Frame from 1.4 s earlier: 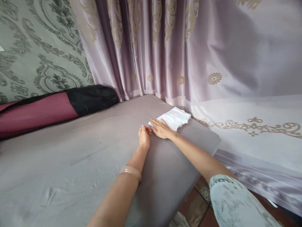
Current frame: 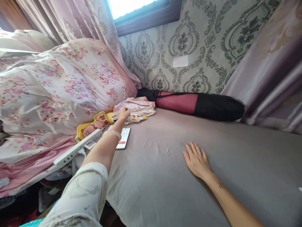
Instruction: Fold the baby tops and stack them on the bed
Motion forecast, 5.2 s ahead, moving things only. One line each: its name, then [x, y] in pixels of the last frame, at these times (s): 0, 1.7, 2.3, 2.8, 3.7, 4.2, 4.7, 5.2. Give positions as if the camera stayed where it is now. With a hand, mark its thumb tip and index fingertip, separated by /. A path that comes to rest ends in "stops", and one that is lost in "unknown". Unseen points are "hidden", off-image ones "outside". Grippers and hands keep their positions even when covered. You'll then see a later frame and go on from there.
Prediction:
white baby top with pink heart print and pink cuffs: [135, 103] [141, 105] [178, 122] [198, 131] [221, 138] [222, 133] [213, 128] [211, 126]
left hand: [131, 108]/[131, 108] [137, 106]/[133, 105] [185, 103]/[181, 95] [212, 114]/[210, 106] [191, 120]/[188, 120] [193, 104]/[188, 104] [187, 95]/[185, 95] [187, 94]/[187, 96]
right hand: [185, 152]/[186, 145] [185, 153]/[186, 145] [198, 141]/[195, 138] unknown

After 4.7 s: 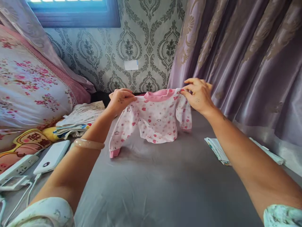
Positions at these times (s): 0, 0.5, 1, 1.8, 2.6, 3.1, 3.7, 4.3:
white baby top with pink heart print and pink cuffs: [157, 117] [156, 116] [156, 118] [151, 167] [150, 156] [150, 150] [152, 149] [154, 147]
left hand: [134, 94]/[133, 95] [135, 94]/[136, 95] [131, 97]/[134, 98] [125, 111]/[127, 111] [138, 125]/[138, 125] [137, 121]/[137, 122] [151, 125]/[151, 123] [168, 126]/[171, 126]
right hand: [183, 87]/[182, 89] [178, 90]/[180, 94] [181, 93]/[181, 95] [179, 110]/[185, 115] [166, 125]/[169, 125] [165, 121]/[167, 121] [164, 121]/[163, 121] [185, 147]/[190, 147]

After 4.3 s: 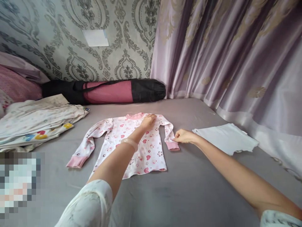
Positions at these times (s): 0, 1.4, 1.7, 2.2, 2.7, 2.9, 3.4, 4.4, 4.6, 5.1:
white baby top with pink heart print and pink cuffs: [139, 145] [136, 141] stops
left hand: [154, 119]/[157, 119] [162, 123]/[160, 117] [155, 121]/[157, 116] [160, 122]/[158, 117] [161, 122]/[158, 117] [156, 123]/[154, 118] [110, 135]/[111, 131] [66, 134]/[60, 137] [56, 124]/[57, 125] [62, 123]/[62, 124]
right hand: [173, 142]/[178, 142] [186, 115]/[186, 114] [156, 120]/[156, 116] [169, 119]/[168, 115] [182, 117]/[183, 114] [175, 115]/[175, 110] [136, 119]/[140, 113] [113, 124]/[109, 122] [108, 125]/[110, 120] [105, 127]/[108, 120]

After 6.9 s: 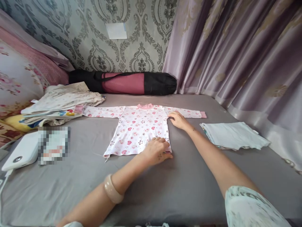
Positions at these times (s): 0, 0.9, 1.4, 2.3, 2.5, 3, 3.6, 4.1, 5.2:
left hand: [172, 158]/[167, 149] [174, 149]/[172, 152] unknown
right hand: [172, 119]/[167, 117] [171, 118]/[166, 119] [148, 133]/[150, 124] [152, 138]/[154, 128] [147, 139]/[148, 129] [145, 141]/[144, 132] [149, 143]/[147, 131] [152, 122]/[154, 116] [147, 111]/[149, 106]

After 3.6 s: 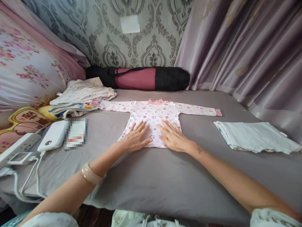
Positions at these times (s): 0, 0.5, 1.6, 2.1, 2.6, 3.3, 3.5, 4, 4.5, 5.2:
white baby top with pink heart print and pink cuffs: [153, 122] [153, 122] [153, 122] [153, 122] [153, 122] [153, 122] [153, 122] [156, 125] [158, 126] [160, 122]
left hand: [151, 140]/[149, 126] [154, 121]/[152, 114] [152, 106]/[152, 102] [158, 109]/[158, 105] [155, 107]/[150, 102] [143, 104]/[138, 102] [143, 105]/[138, 102] [144, 105]/[138, 102] [154, 103]/[153, 98] [181, 111]/[179, 106]
right hand: [160, 137]/[158, 126] [163, 118]/[165, 111] [158, 106]/[159, 102] [170, 107]/[173, 103] [173, 106]/[175, 103] [174, 106]/[178, 104] [175, 105]/[178, 103] [215, 110]/[218, 109] [214, 112]/[221, 110] [214, 101]/[219, 99]

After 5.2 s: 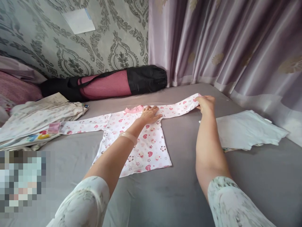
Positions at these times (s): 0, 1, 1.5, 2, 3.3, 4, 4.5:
white baby top with pink heart print and pink cuffs: [137, 137] [134, 138] [129, 141] [134, 140] [136, 139] stops
left hand: [162, 115]/[160, 109] [135, 110]/[135, 109] [120, 108]/[124, 111] [116, 105]/[124, 110] [131, 117]/[131, 111] [129, 117]/[127, 112] [126, 116]/[124, 111]
right hand: [195, 97]/[199, 95] [167, 84]/[170, 84] [134, 96]/[137, 92] [122, 107]/[124, 111] [134, 117]/[134, 111] [140, 114]/[145, 107] [147, 110]/[152, 103]

